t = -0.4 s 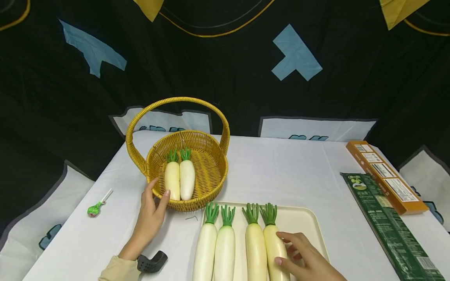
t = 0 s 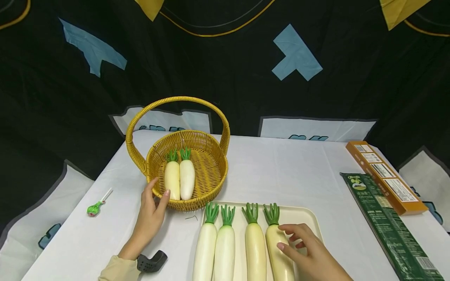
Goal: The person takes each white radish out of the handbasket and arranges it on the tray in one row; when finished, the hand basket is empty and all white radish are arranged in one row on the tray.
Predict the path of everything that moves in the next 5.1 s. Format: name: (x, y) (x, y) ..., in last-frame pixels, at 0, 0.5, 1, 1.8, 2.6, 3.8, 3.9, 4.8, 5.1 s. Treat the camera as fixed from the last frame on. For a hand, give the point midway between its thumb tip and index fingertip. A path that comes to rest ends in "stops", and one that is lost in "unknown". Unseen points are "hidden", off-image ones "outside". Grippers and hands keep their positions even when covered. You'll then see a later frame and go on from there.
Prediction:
white radish with green top: (187, 177) (187, 177) (187, 177) (187, 177) (187, 178) (183, 177) (183, 176) (190, 177) (236, 186)
right hand: (272, 233) (262, 216) (230, 185) (186, 160) (179, 166) (173, 168) (173, 167) (182, 175) (225, 189)

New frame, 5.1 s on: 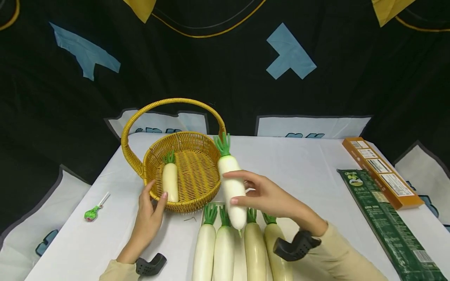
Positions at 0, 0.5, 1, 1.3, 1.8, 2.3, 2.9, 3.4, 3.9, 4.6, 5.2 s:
white radish with green top: (233, 187) (297, 229) (305, 247) (301, 248) (293, 249) (293, 249) (296, 246) stops
right hand: (223, 190) (284, 226) (294, 250) (290, 250) (287, 241) (287, 238) (290, 217) (277, 198) (244, 189) (192, 172) (171, 168)

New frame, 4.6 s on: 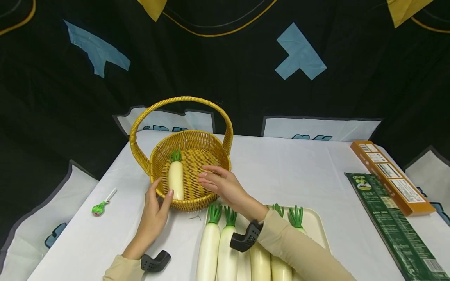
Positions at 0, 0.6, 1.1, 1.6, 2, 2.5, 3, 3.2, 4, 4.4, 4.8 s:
cream radish with green top: (176, 179) (176, 179) (175, 178) (175, 178) (173, 176) (173, 177) (174, 176) (174, 177) (178, 166) (187, 163) (223, 183)
right hand: (198, 171) (177, 166) (175, 175) (171, 179) (172, 179) (178, 177) (173, 173) (169, 175) (174, 164) (184, 161) (221, 182)

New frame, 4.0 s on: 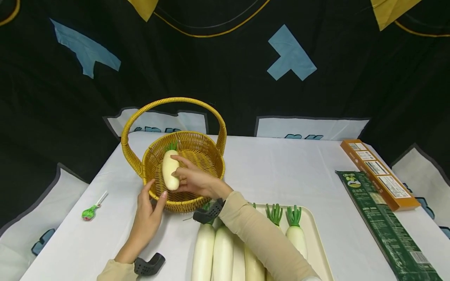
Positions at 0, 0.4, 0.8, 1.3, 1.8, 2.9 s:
cream radish with green top: (171, 168) (180, 164) (217, 184) (285, 207) (327, 246) (316, 252)
right hand: (167, 165) (178, 162) (216, 183) (284, 209) (325, 246) (315, 258)

